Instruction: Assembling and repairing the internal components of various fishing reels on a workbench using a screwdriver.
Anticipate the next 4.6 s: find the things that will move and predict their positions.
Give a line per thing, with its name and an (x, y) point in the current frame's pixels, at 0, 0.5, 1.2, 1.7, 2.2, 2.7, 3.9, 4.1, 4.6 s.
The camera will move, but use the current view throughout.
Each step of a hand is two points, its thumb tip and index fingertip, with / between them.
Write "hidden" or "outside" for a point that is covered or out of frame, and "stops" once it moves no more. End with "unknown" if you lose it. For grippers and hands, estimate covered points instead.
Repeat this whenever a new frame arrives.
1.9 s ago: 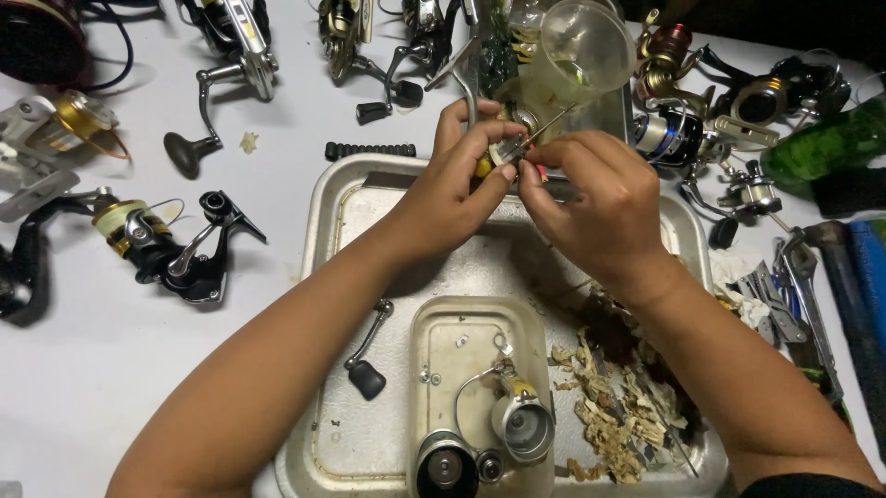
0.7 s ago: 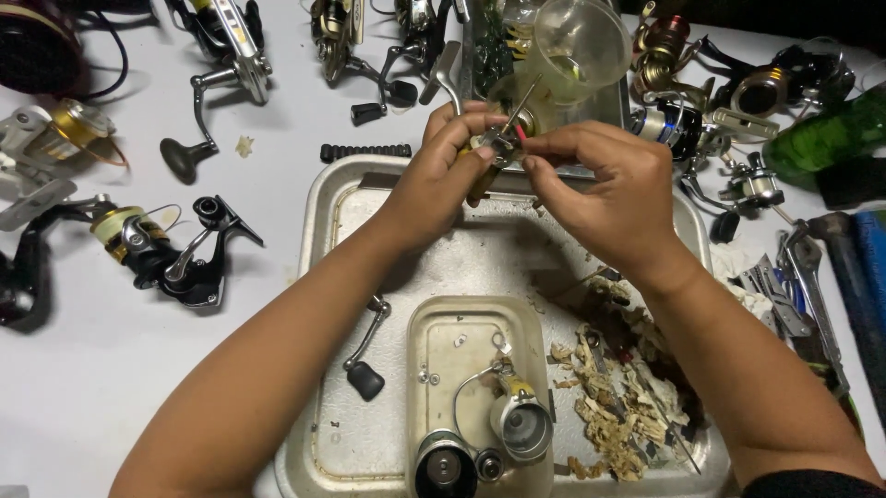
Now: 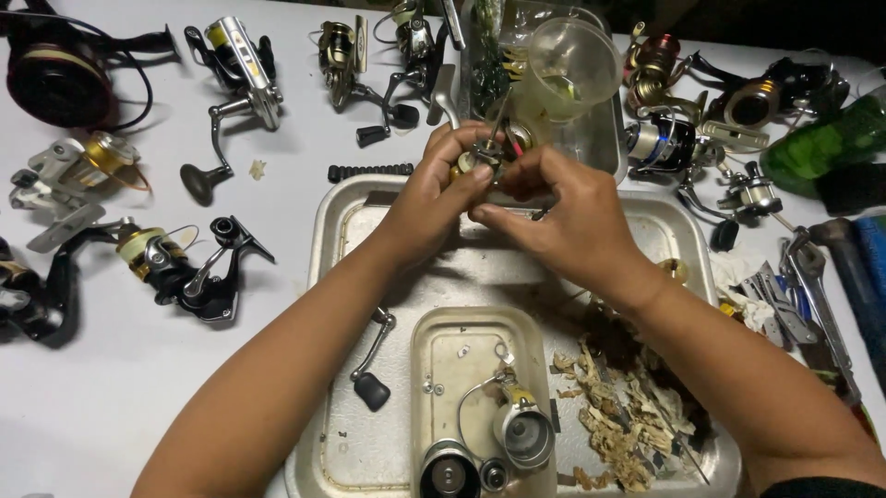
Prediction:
silver and gold reel body with shaft: (478, 159) (478, 161) (478, 163) (473, 162) (475, 168) (507, 212) (511, 226) stops
left hand: (485, 168)/(502, 139) (502, 187)/(500, 141) (502, 189)/(497, 144) (498, 187)/(492, 138) (505, 203)/(496, 151) (506, 241)/(526, 198) (503, 251)/(537, 196) stops
right hand: (479, 219)/(500, 185) (482, 184)/(493, 193) (489, 181)/(485, 200) (486, 178)/(480, 201) (492, 196)/(484, 205) (563, 219)/(558, 195) (535, 232)/(541, 225) stops

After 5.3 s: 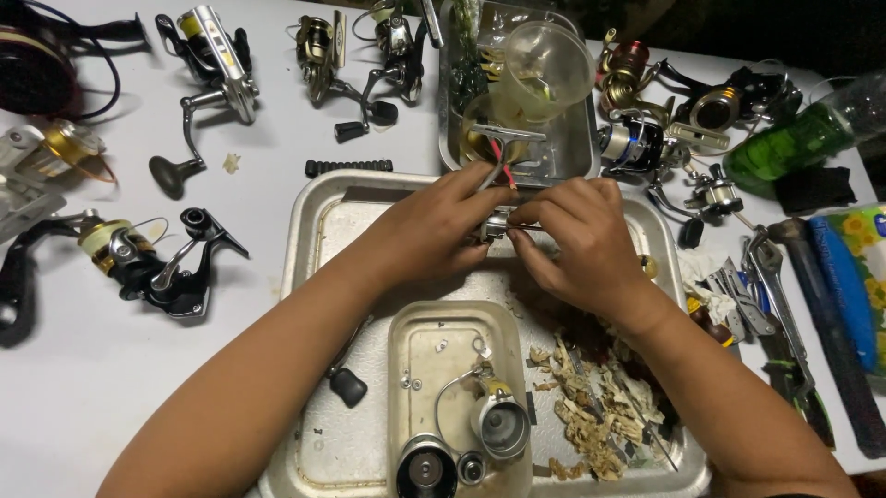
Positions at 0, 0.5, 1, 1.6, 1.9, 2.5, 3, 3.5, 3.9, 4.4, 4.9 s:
left hand: (481, 247)/(517, 194) (480, 250)/(510, 196) (487, 261)/(510, 201) (493, 249)/(506, 208) stops

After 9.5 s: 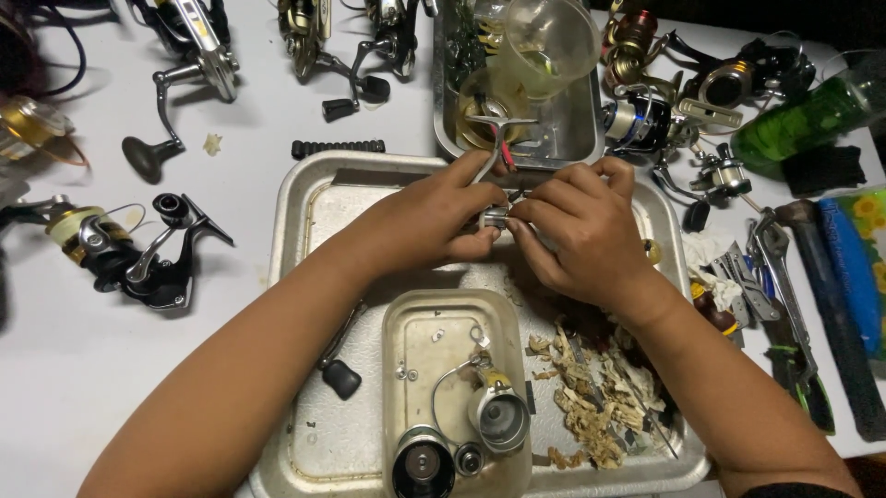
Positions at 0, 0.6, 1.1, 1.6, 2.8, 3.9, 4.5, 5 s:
silver and gold reel body with shaft: (486, 213) (486, 214) (488, 215) (486, 214) (484, 218) (483, 203) (455, 160) (489, 167)
left hand: (493, 236)/(500, 205) (496, 237)/(496, 208) (496, 239)/(501, 206) (492, 237)/(495, 207) (485, 251)/(511, 196) (480, 242)/(509, 188) (489, 196)/(481, 139) (489, 196)/(499, 150)
right hand: (508, 218)/(517, 218) (513, 220)/(518, 213) (515, 213)/(523, 217) (512, 221)/(517, 212) (512, 216)/(517, 209) (517, 213)/(523, 179) (528, 203)/(539, 163) (505, 213)/(515, 194)

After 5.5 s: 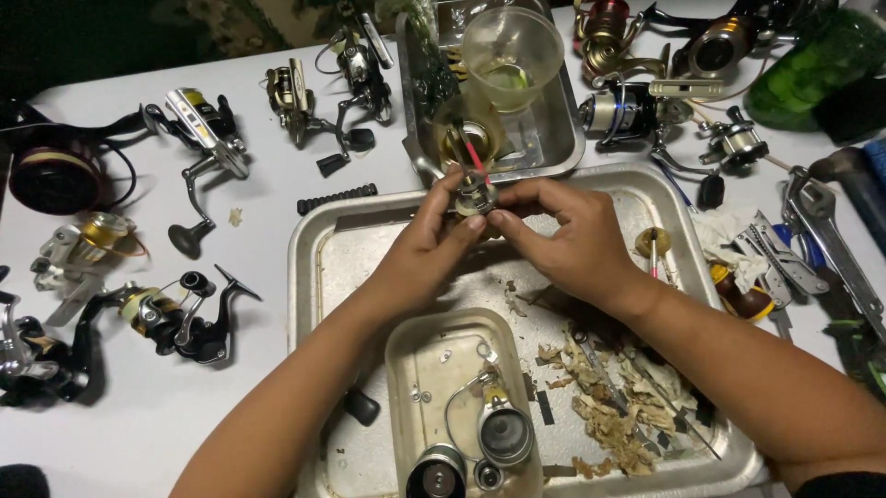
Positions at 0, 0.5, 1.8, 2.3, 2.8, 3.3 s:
silver and gold reel body with shaft: (472, 196) (469, 201) (456, 223) (464, 217) stops
left hand: (482, 228)/(483, 178) (482, 221)/(488, 172) (456, 253)/(480, 185) (460, 243)/(461, 185) (462, 241)/(468, 206) (459, 237)/(466, 206)

